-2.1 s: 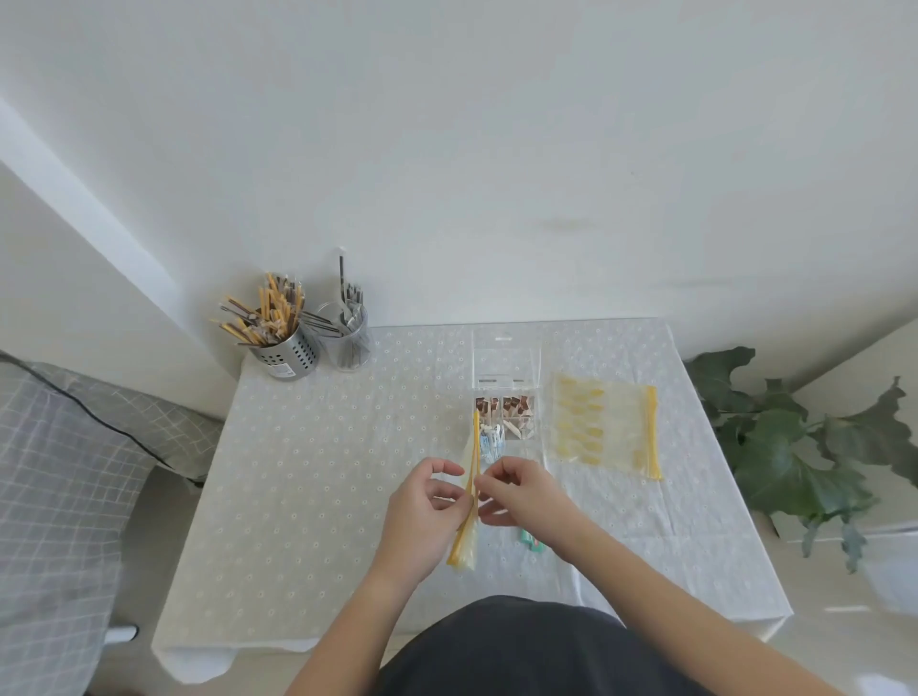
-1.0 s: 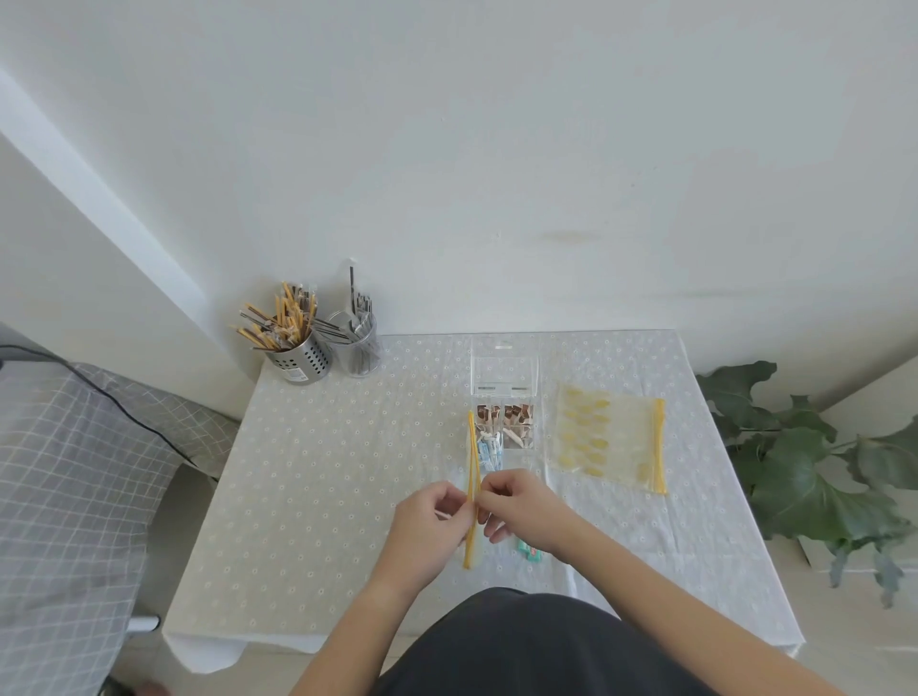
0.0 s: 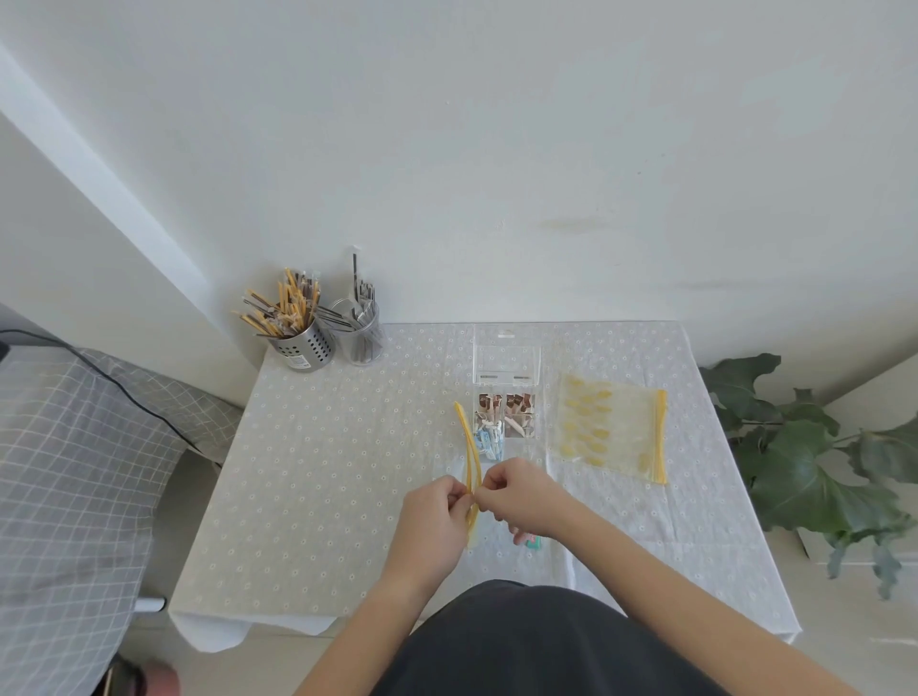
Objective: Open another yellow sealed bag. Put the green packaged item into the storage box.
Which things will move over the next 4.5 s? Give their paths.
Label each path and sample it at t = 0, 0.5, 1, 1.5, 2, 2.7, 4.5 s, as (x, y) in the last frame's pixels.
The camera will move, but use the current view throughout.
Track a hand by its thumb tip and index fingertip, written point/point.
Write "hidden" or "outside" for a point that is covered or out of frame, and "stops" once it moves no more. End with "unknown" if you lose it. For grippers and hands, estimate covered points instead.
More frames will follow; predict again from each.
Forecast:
yellow zip bag: (470, 476) (467, 482) (475, 493) (477, 485) (476, 509) (464, 494) (511, 506)
left hand: (464, 493)/(474, 502) (447, 495)/(457, 510) (472, 500)/(460, 495) (439, 488)/(437, 491) (446, 487)/(439, 505) (415, 479)/(428, 468) (458, 489)/(494, 457)
right hand: (484, 498)/(493, 513) (494, 503)/(514, 510) (491, 488)/(496, 501) (523, 478)/(513, 470) (491, 485)/(505, 496) (489, 464)/(499, 472) (494, 486)/(490, 485)

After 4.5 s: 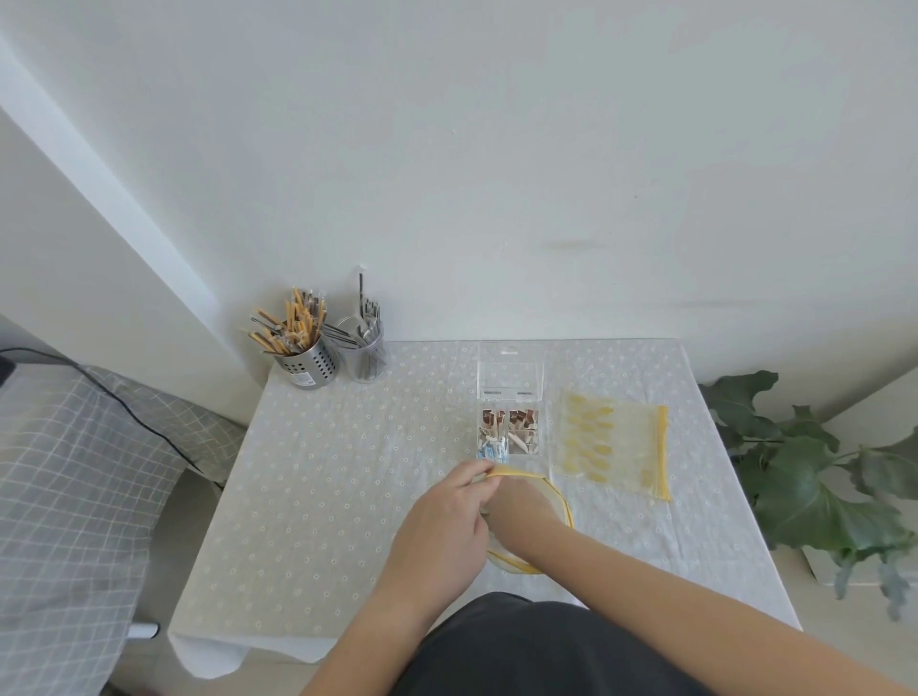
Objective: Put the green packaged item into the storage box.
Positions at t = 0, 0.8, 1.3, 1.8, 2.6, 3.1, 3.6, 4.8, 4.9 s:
yellow zip bag: (519, 518) (479, 504) (466, 498) (464, 505) (464, 503) (468, 503) (487, 498) (482, 503) (478, 501)
green and white packet: hidden (487, 484) (532, 407) (511, 431) (514, 433) (514, 441) stops
green and white packet: hidden hidden hidden hidden hidden hidden hidden (486, 508) (493, 491)
left hand: (467, 501)/(502, 469) (429, 502)/(457, 466) (410, 503)/(425, 467) (411, 513)/(425, 476) (412, 508)/(426, 476) (422, 508)/(433, 475) (455, 498)/(481, 457) (450, 507)/(468, 463) (440, 506)/(460, 463)
right hand: (500, 500)/(496, 499) (487, 495)/(489, 501) (530, 417)/(529, 415) (508, 439)/(510, 430) (512, 437)/(511, 425) (523, 423)/(516, 419) (504, 493)/(477, 484) (498, 503)/(486, 506) (486, 491)/(484, 490)

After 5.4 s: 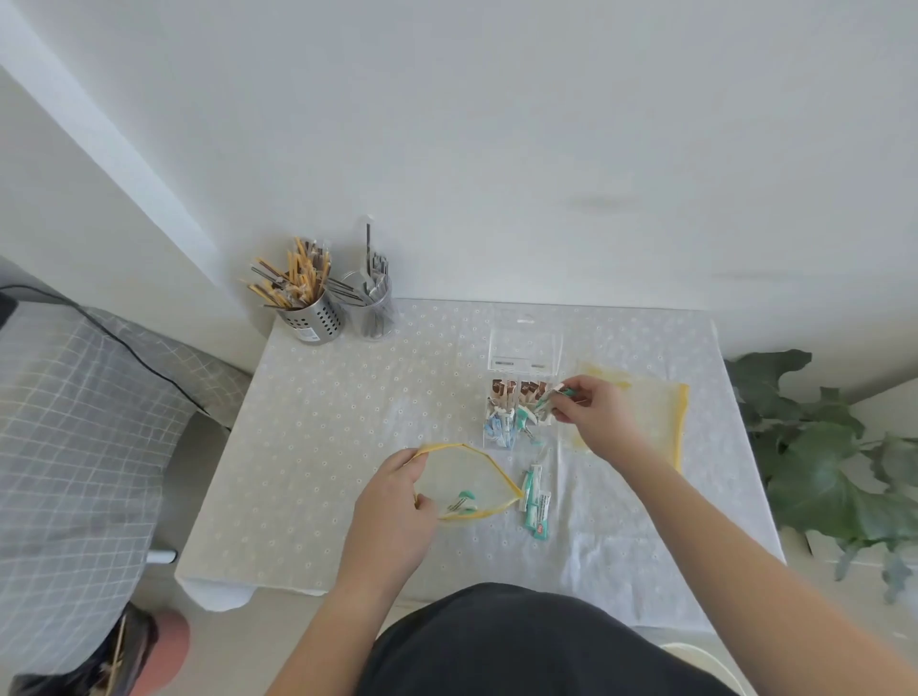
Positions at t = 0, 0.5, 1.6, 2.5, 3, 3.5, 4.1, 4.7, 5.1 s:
yellow zip bag: (466, 482) (470, 485) (483, 484) (521, 510) (526, 513) (531, 518) (529, 513) (484, 479) (466, 477)
green and white packet: (552, 397) (536, 413) hidden hidden hidden hidden hidden hidden hidden
green and white packet: (462, 504) (460, 504) (475, 495) hidden hidden hidden hidden (519, 446) (544, 402)
left hand: (414, 495)/(427, 449) (420, 496)/(435, 454) (432, 493)/(452, 451) (466, 507)/(493, 456) (468, 505)/(494, 456) (471, 512)/(496, 464) (474, 511)/(499, 460) (429, 500)/(442, 447) (413, 502)/(420, 449)
right hand: (554, 398)/(555, 397) (536, 410)/(537, 408) (500, 439)/(509, 448) (507, 505)/(506, 505) (506, 507)/(506, 502) (518, 517)/(519, 516) (520, 520)/(522, 529) (515, 437)/(514, 433) (545, 397)/(548, 392)

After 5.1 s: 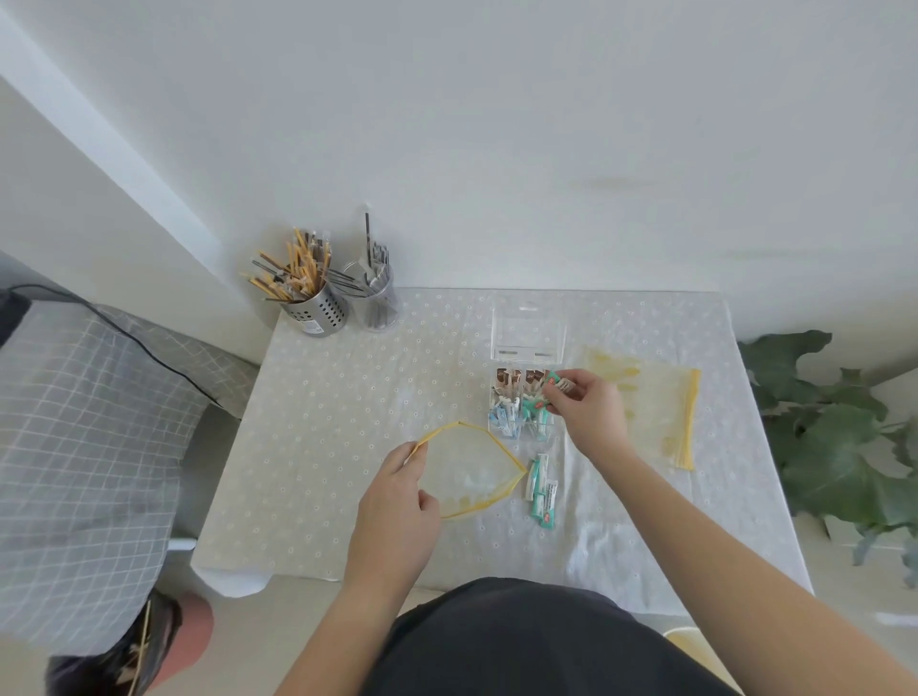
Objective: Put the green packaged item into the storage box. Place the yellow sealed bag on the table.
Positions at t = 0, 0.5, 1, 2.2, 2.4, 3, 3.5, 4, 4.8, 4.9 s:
yellow zip bag: (468, 469) (467, 470) (468, 471) (532, 445) (570, 443) (645, 489) (658, 466) (661, 454) (639, 428) (636, 429)
green and white packet: (548, 392) (533, 401) (529, 405) hidden hidden hidden hidden hidden hidden hidden
bunch of green and white packets: (536, 481) (536, 481) (536, 481) hidden hidden hidden hidden hidden (554, 457) (547, 463)
left hand: (415, 494)/(422, 442) (415, 493)/(423, 442) (417, 493)/(424, 443) (485, 436)/(447, 397) (513, 449)/(504, 460) (605, 505)/(606, 479) (611, 441)/(614, 450) (604, 457)/(590, 446) (558, 455)/(560, 444) (539, 465)/(536, 456)
right hand: (549, 386)/(552, 382) (539, 401)/(538, 400) (535, 408)/(536, 408) (586, 460)/(594, 476) (646, 469)/(639, 472) (724, 464)/(702, 466) (735, 441)/(723, 449) (722, 441)/(718, 438) (680, 434)/(694, 424) (651, 446)/(658, 446)

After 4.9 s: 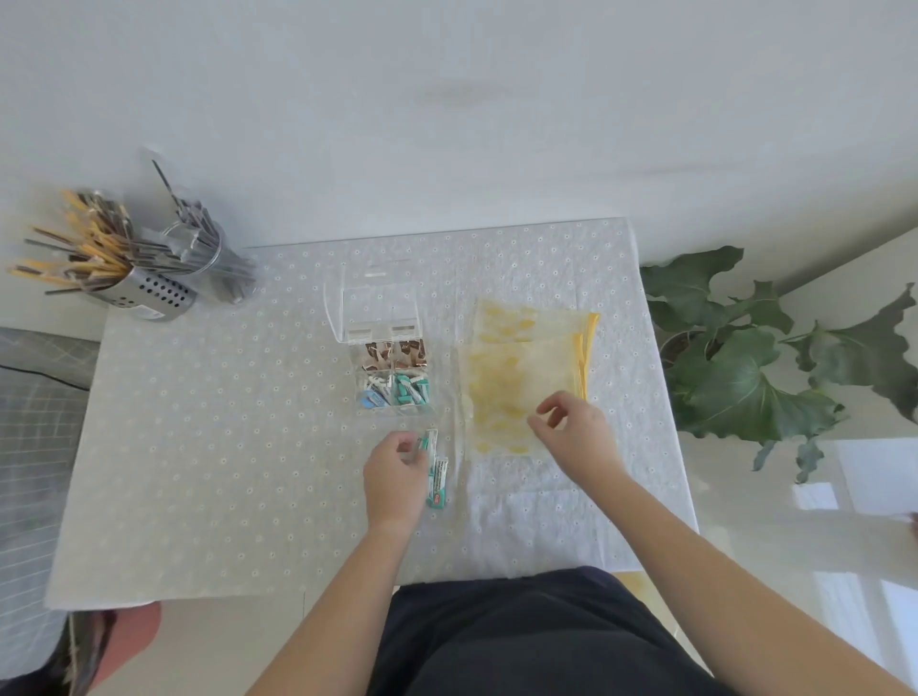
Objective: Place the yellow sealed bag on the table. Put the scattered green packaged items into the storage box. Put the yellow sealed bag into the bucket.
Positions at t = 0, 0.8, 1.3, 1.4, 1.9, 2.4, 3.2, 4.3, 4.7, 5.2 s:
bunch of green and white packets: (426, 446) (413, 456) (418, 443) (410, 440) (392, 457) (383, 374) (398, 389) (405, 385) (406, 382) (408, 389)
bunch of green and white packets: (438, 484) (438, 485) (436, 470) (437, 470) (437, 464) (435, 373) (436, 369) (428, 379) (423, 385) (414, 389)
left hand: (419, 450)/(417, 438) (400, 460)/(398, 457) (426, 442)/(413, 438) (412, 446)/(405, 442) (395, 458)/(387, 460) (388, 378)/(386, 362) (392, 396)/(399, 381) (404, 391)/(404, 370) (394, 391)/(401, 389) (413, 394)/(407, 362)
right hand: (534, 417)/(542, 415) (460, 483)/(457, 494) (424, 487)/(447, 481) (437, 488)/(448, 486) (435, 465)/(445, 470) (420, 383)/(430, 378) (418, 375)/(434, 377) (410, 383)/(411, 374) (419, 383)/(418, 388) (450, 392)/(445, 374)

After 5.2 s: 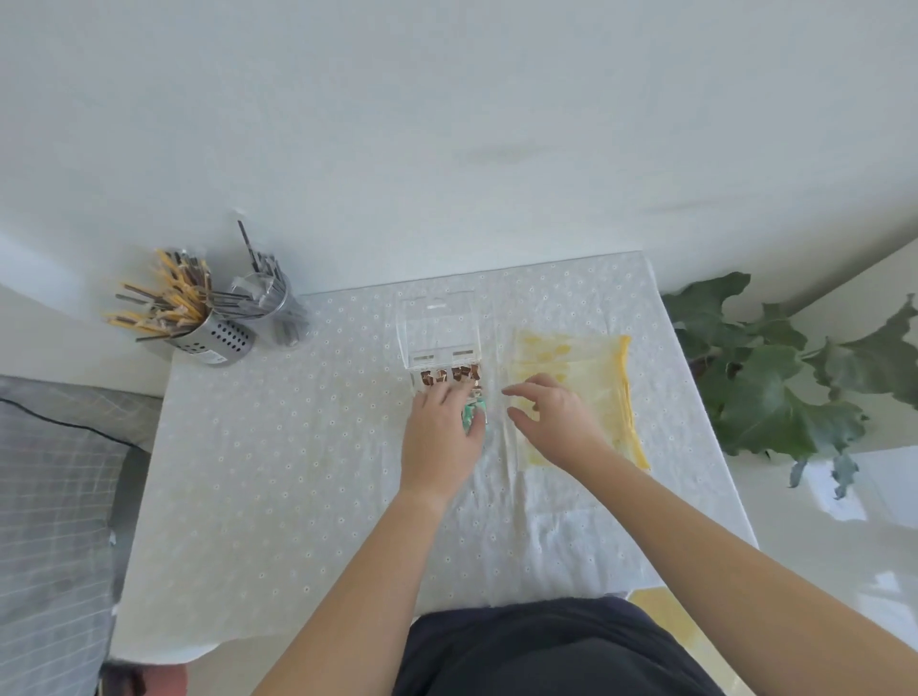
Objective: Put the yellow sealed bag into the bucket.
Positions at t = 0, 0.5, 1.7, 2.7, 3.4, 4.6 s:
yellow zip bag: (577, 408) (577, 408) (590, 399) (617, 528) outside (692, 669)
yellow zip bag: (572, 382) (572, 382) (587, 389) (618, 523) outside (696, 668)
left hand: (479, 410)/(469, 382) (545, 417)/(539, 375) (542, 388)/(536, 402) (562, 504)/(562, 499) (697, 657)/(688, 647) (652, 638)/(650, 630)
right hand: (511, 408)/(503, 393) (588, 422)/(588, 393) (630, 385)/(636, 389) (676, 557)/(669, 566) outside outside

